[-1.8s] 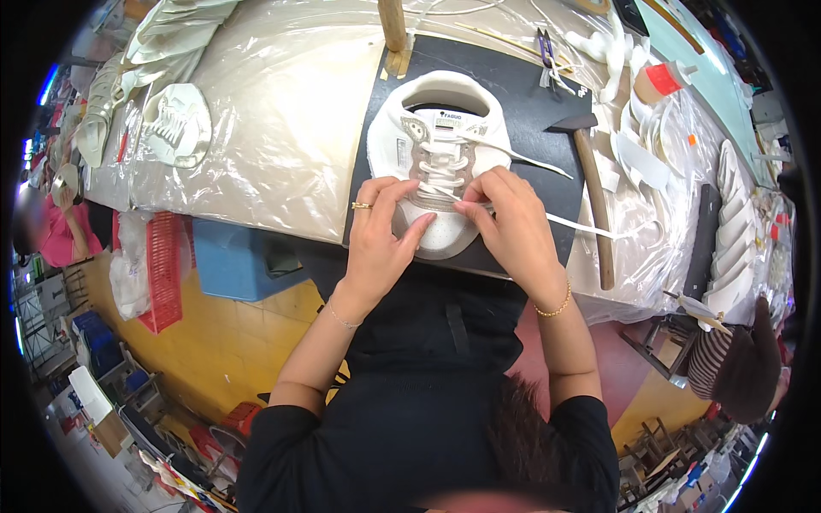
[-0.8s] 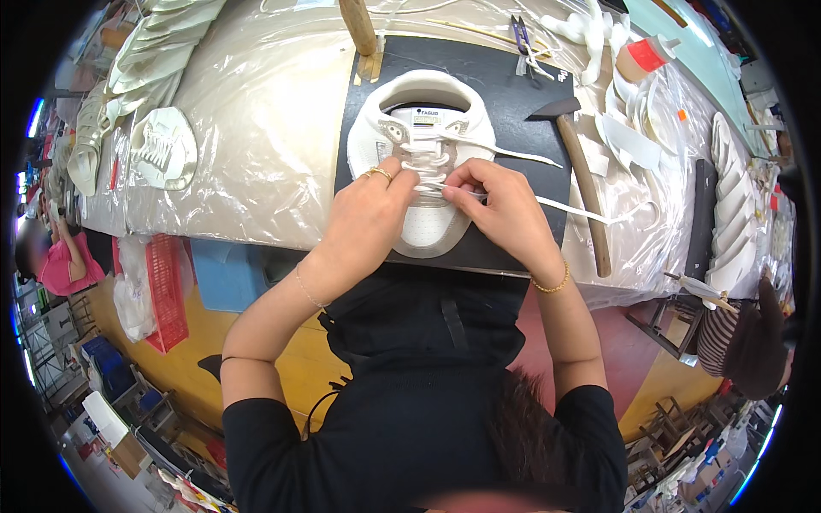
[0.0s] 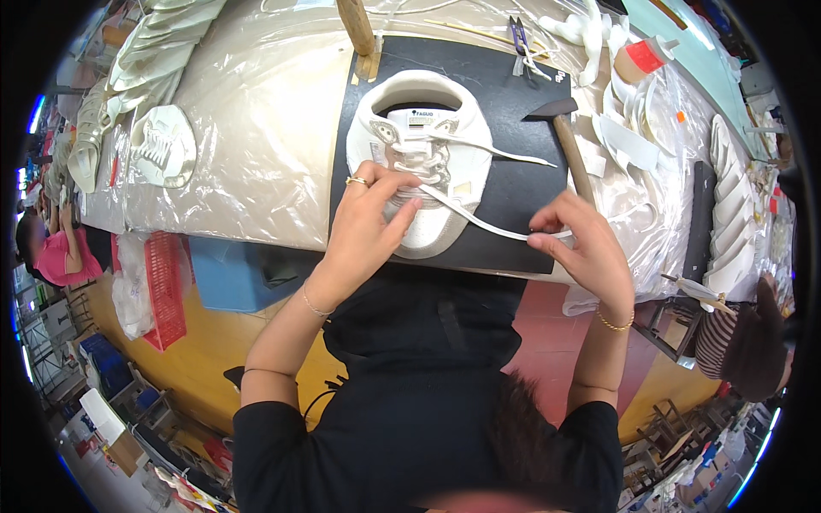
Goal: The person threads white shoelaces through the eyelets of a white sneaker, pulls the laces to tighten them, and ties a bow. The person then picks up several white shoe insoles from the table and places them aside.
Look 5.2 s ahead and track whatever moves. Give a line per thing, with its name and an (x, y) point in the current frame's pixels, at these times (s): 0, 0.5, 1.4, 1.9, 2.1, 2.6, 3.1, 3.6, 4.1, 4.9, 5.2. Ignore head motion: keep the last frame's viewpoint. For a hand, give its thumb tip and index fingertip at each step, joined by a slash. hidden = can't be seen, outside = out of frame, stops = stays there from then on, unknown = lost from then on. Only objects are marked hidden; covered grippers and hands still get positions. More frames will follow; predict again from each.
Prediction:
white sneaker upper: (419, 159) (421, 160) (425, 158) (423, 158) (424, 159) (423, 158) (425, 159) (430, 161) (431, 160) (440, 159) (443, 158)
white shoelace: (436, 194) (439, 192) (461, 196) (455, 196) (445, 197) (441, 192) (441, 193) (447, 191) (451, 189) (462, 183) (466, 177)
left hand: (412, 203)/(414, 183) (428, 205)/(423, 181) (442, 201)/(435, 185) (439, 208)/(435, 186) (440, 208)/(435, 186) (438, 207)/(434, 185) (437, 210)/(439, 188) (437, 211)/(445, 190) (435, 203)/(444, 188) (454, 191)/(459, 179) (449, 197)/(463, 182)
right hand: (529, 238)/(539, 224) (481, 217)/(494, 215) (722, 254)/(727, 237) (773, 338)/(781, 323) (732, 263)/(735, 232) (455, 197)/(457, 184) (450, 195)/(455, 188) (463, 198)/(471, 186) (473, 185)/(452, 137) (480, 186)/(473, 149) (479, 188)/(476, 151)

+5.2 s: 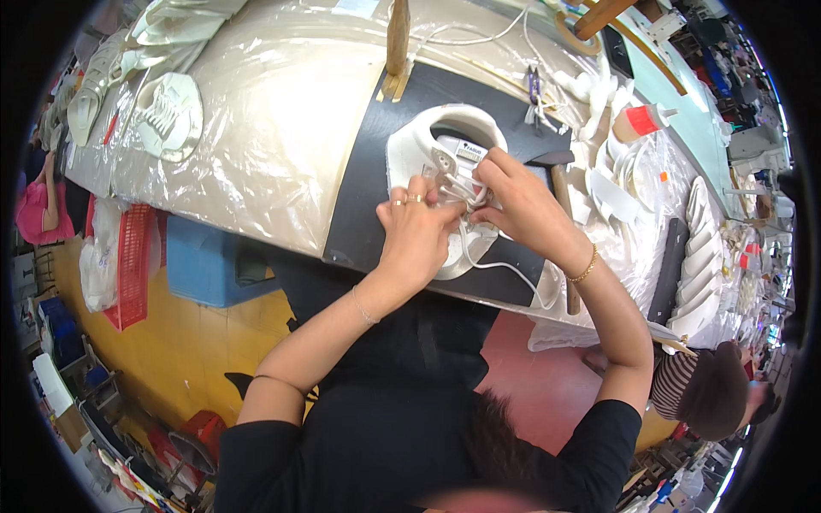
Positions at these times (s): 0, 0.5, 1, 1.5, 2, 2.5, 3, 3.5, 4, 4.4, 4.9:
white sneaker upper: (448, 187) (433, 192) (434, 193) (433, 203) (429, 203) (429, 205) (427, 204) (427, 201) stops
white shoelace: (466, 208) (456, 218) (447, 214) (444, 225) (424, 221) (409, 212) (402, 218) (401, 214) (409, 217) (414, 209) (416, 208)
left hand: (446, 224)/(460, 212) (442, 228)/(443, 225) (432, 226)/(432, 221) (432, 232)/(431, 226) (354, 182)/(363, 180) (147, 119)/(147, 126) (65, 157)/(65, 163) (71, 149)/(75, 143) (306, 155)/(314, 149) (395, 210)/(406, 183) (400, 211)/(406, 182)
right hand: (477, 220)/(482, 185) (466, 229)/(469, 195) (459, 230)/(460, 193) (457, 227)/(462, 202) (451, 226)/(461, 202) (453, 225)/(461, 204) (453, 227)/(459, 205) (451, 224)/(451, 197) (428, 236)/(431, 221) (419, 250)/(428, 211) (417, 249)/(422, 213)

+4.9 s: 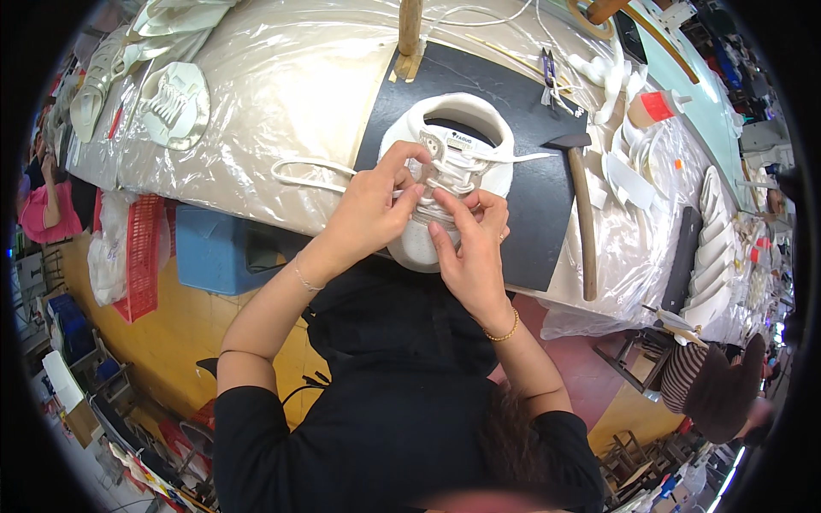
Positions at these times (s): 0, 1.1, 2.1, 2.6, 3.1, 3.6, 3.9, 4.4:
white sneaker upper: (444, 178) (440, 181) (426, 186) (419, 188) (437, 187) (446, 182) stops
white shoelace: (431, 190) (433, 192) (419, 191) (407, 189) (447, 196) (459, 192) (468, 192) (469, 189)
left hand: (415, 192)/(421, 163) (414, 192)/(440, 150) (406, 193)/(414, 163) (399, 197)/(397, 172) (417, 193)/(401, 172) (437, 174)/(405, 168) (439, 176)/(412, 166) (438, 176)/(411, 162)
right hand: (433, 232)/(438, 194) (450, 199)/(440, 191) (433, 198)/(426, 196) (417, 200)/(418, 202) (488, 195)/(489, 194) (677, 177)/(662, 179) (747, 207)/(741, 210) (769, 230)/(766, 236)

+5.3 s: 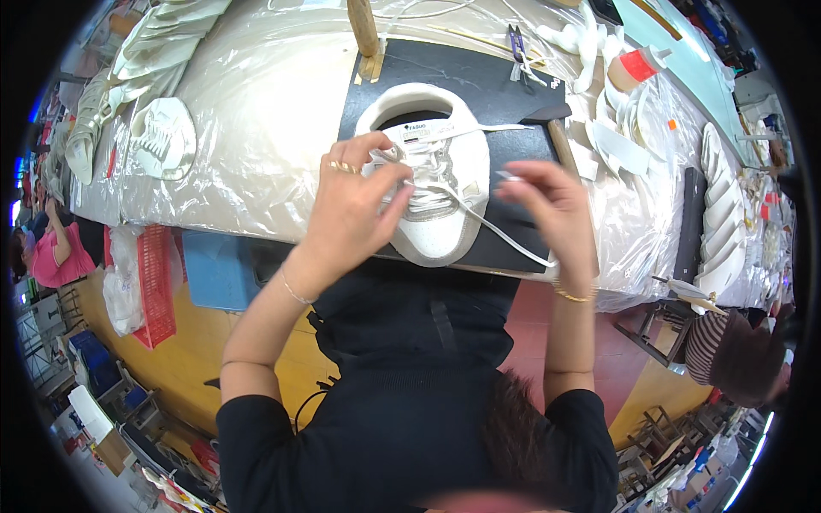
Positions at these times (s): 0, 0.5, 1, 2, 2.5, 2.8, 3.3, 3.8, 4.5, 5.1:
white shoelace: (439, 189) (441, 187) (436, 187) (448, 186) (446, 180) (447, 180) (421, 190) (404, 185) (401, 181) (415, 185)
left hand: (403, 189)/(406, 173) (432, 203)/(432, 171) (422, 201)/(430, 177) (434, 204)/(438, 192) (434, 193)/(436, 184) (435, 194)/(436, 191) (387, 192)/(384, 187) (141, 209)/(150, 192) (113, 219)/(116, 211) (395, 198)/(394, 178)
right hand: (520, 186)/(518, 169) (459, 182)/(462, 172) (454, 185)/(454, 168) (461, 181)/(450, 159) (463, 185)/(456, 170) (464, 188)/(447, 169) (461, 202)/(439, 175) (456, 197)/(437, 175) (451, 184)/(431, 159) (440, 189)/(448, 184)

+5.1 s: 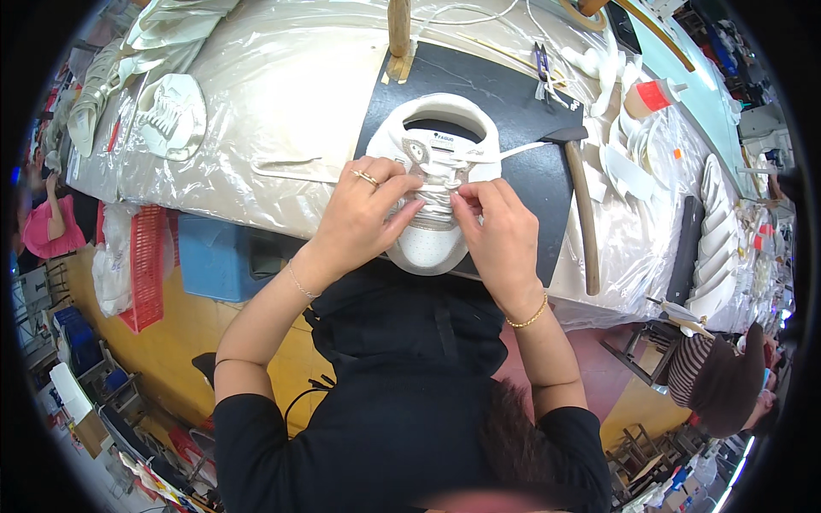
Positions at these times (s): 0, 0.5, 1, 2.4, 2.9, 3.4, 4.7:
white shoelace: (435, 191) (436, 198) (442, 200) (450, 208) (447, 203) (457, 207) (454, 203)
left hand: (413, 202)/(416, 182) (414, 192)/(419, 181) (424, 193)/(422, 186) (460, 194)/(443, 186) (421, 198)/(428, 190) (431, 205)/(438, 194) (438, 204)/(443, 192)
right hand: (458, 198)/(466, 193) (456, 205)/(462, 204) (461, 207)/(472, 210) (454, 229)/(462, 232) (457, 211)/(473, 206) (472, 209)/(472, 213) (461, 216)/(480, 232)

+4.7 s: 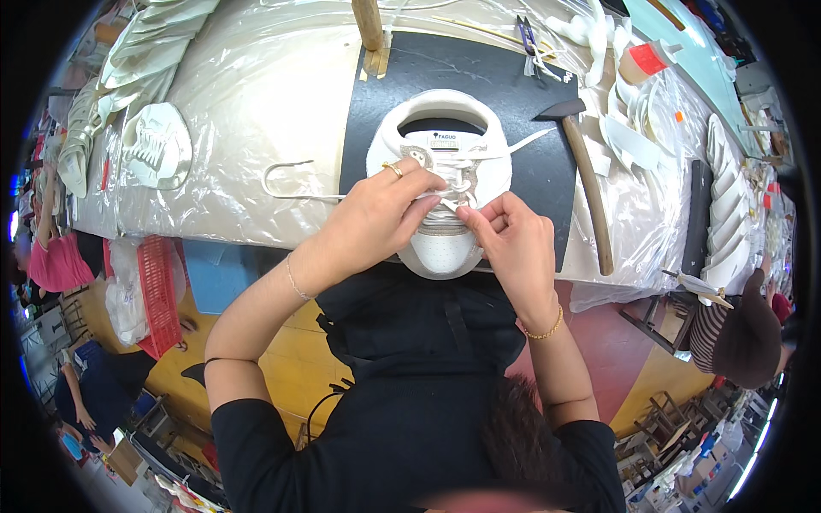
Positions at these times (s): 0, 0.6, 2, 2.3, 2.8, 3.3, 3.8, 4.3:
white shoelace: (452, 196) (459, 197) (459, 194) (459, 193) (458, 190) (460, 185) (458, 196) (437, 186)
left hand: (435, 201)/(438, 187) (437, 206)/(441, 192) (442, 189)/(434, 181) (434, 200)/(443, 184) (426, 201)/(437, 186) (429, 199)/(443, 184) (434, 186)/(424, 188) (426, 182)/(412, 178)
right hand: (461, 209)/(483, 222) (484, 194)/(477, 211) (469, 204)/(485, 196) (476, 198)/(480, 199) (461, 202)/(477, 187) (473, 197)/(475, 186) (469, 191)/(473, 198) (464, 205)/(460, 190)

